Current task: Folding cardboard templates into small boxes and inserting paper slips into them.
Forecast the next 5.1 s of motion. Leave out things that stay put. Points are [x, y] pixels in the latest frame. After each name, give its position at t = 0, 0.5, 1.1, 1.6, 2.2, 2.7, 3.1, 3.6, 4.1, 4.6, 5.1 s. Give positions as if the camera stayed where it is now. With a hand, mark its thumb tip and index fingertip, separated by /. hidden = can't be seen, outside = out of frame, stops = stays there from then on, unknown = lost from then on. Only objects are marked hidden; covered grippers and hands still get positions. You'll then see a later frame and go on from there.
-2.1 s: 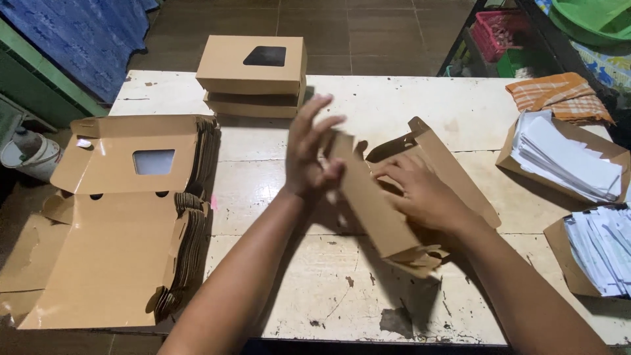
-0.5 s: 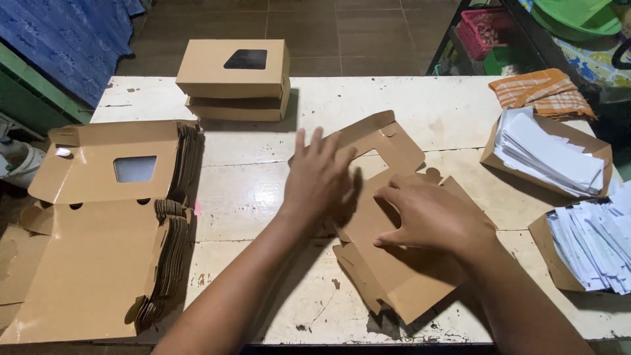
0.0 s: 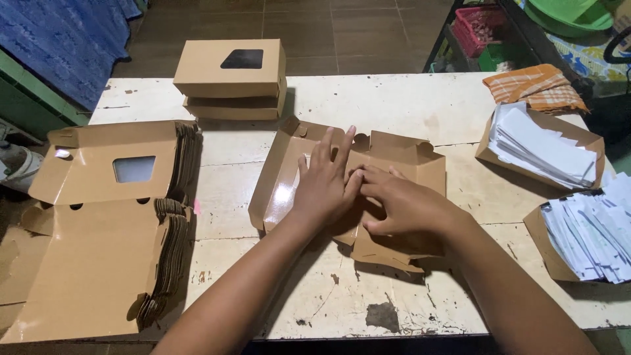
brown cardboard box template with window: [347, 195] [345, 194] [340, 208] [328, 213] [329, 220] [326, 218] stops
left hand: [358, 175]/[353, 128] [372, 277]/[402, 176] [388, 204]/[391, 148] [363, 162]/[364, 154] [376, 170]/[379, 169] [382, 176]/[391, 170] [382, 180]/[388, 176] [385, 185]/[390, 185] [381, 182]/[387, 183] [390, 179]/[397, 178] [378, 176]/[387, 173]
right hand: [370, 228]/[356, 202] [413, 152]/[432, 131] [403, 156]/[397, 152] [393, 169]/[386, 162] [413, 153]/[400, 161] [401, 168]/[402, 176] [392, 177]/[401, 183] [394, 182]/[406, 180] [396, 184]/[410, 180] [402, 152]/[372, 146] [401, 162]/[359, 154]

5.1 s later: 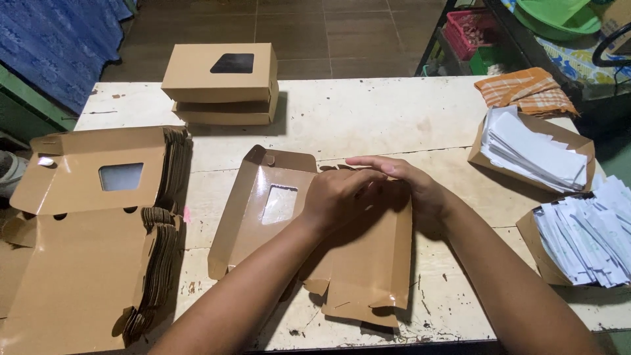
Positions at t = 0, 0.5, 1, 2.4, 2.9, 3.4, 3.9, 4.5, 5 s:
brown cardboard box template with window: [315, 227] [317, 228] [311, 221] [311, 219] [322, 205] [316, 191] stops
left hand: [372, 183]/[380, 179] [374, 190]/[382, 182] [367, 176]/[372, 165] [365, 181]/[373, 150] [386, 273]/[379, 249] [374, 210]/[369, 214] [362, 194]/[368, 196] [359, 192]/[362, 191] [358, 194]/[365, 196]
right hand: [394, 169]/[352, 160] [398, 182]/[349, 160] [384, 155]/[377, 168] [362, 169]/[358, 163] [382, 158]/[383, 148] [399, 171]/[390, 177] [384, 206]/[405, 196] [384, 192]/[384, 189] [365, 202]/[374, 201]

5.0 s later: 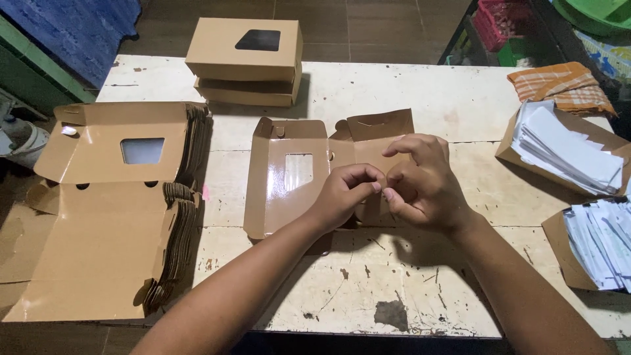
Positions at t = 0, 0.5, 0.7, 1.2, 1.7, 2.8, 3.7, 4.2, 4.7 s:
brown cardboard box template with window: [333, 176] [333, 175] [333, 175] [332, 175] [333, 175] [323, 147] [326, 110] [361, 119] [411, 120]
left hand: [380, 182]/[386, 184] [380, 181]/[387, 183] [378, 181]/[385, 183] [379, 179]/[389, 175] [384, 183]/[394, 177] [420, 264]/[422, 258] [326, 144]/[336, 131] [333, 148]/[345, 136] [372, 151]/[371, 124]
right hand: [387, 190]/[396, 190] [386, 188]/[383, 148] [387, 190]/[380, 150] [390, 188]/[375, 155] [393, 177]/[372, 151] [428, 191]/[425, 171] [368, 197]/[364, 193] [367, 185]/[361, 184] [378, 162]/[377, 160]

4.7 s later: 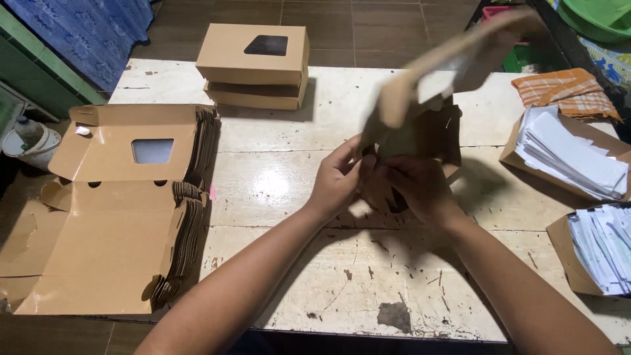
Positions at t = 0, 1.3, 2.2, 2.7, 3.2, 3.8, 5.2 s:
brown cardboard box template with window: [414, 123] [432, 166] [414, 140] [389, 127] [387, 132] [396, 130] [407, 126]
left hand: [375, 153]/[375, 128] [376, 163]/[377, 132] [370, 154]/[376, 123] [352, 144]/[381, 146] [372, 183]/[379, 188] [375, 181]/[383, 159] [381, 182]/[382, 158]
right hand: [381, 164]/[380, 163] [402, 189]/[404, 180] [383, 180]/[382, 172] [377, 178]/[367, 169] [382, 180]/[379, 169] [381, 179]/[376, 174] [386, 178]/[383, 183]

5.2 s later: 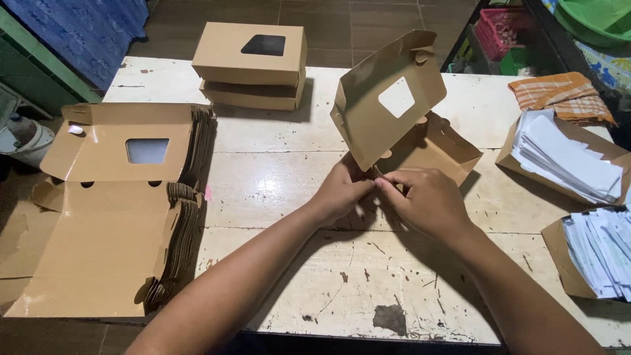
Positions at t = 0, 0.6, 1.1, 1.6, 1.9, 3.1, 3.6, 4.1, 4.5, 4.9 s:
brown cardboard box template with window: [404, 128] [413, 131] [388, 130] [361, 122] [367, 118] [340, 130] [345, 130] stops
left hand: [378, 183]/[379, 159] [372, 158]/[377, 168] [336, 128]/[348, 140] [299, 112]/[308, 107] [316, 123]/[280, 95] [376, 188]/[369, 181] stops
right hand: [383, 180]/[380, 185] [375, 186]/[375, 182] [380, 176]/[377, 171] [427, 130]/[405, 137] [434, 137]/[425, 124] [374, 193]/[361, 163] [379, 185]/[372, 160] [382, 183]/[378, 161] [382, 180]/[379, 164] [383, 177]/[376, 156]

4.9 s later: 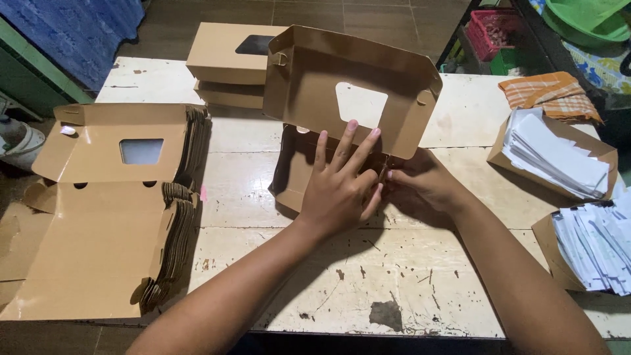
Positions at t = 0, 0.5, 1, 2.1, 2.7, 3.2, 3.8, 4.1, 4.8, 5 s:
brown cardboard box template with window: [343, 128] [345, 125] [351, 123] [398, 110] [392, 111] [403, 117] [347, 147] [343, 141] [342, 133] [342, 134]
left hand: [376, 186]/[366, 184] [379, 181]/[368, 182] [379, 184]/[367, 184] [376, 185]/[371, 187] [379, 190]/[376, 182] [382, 189]/[371, 192] [385, 203]/[359, 141] [369, 182]/[358, 155] [374, 177]/[366, 177] [372, 174]/[364, 175]
right hand: [380, 177]/[373, 156] [380, 172]/[373, 152] [375, 174]/[369, 155] [426, 147]/[430, 133] [416, 141]/[422, 122] [462, 139]/[459, 117] [419, 158]/[421, 154] [395, 176]/[400, 169] [389, 180]/[395, 177] [394, 178]/[401, 178]

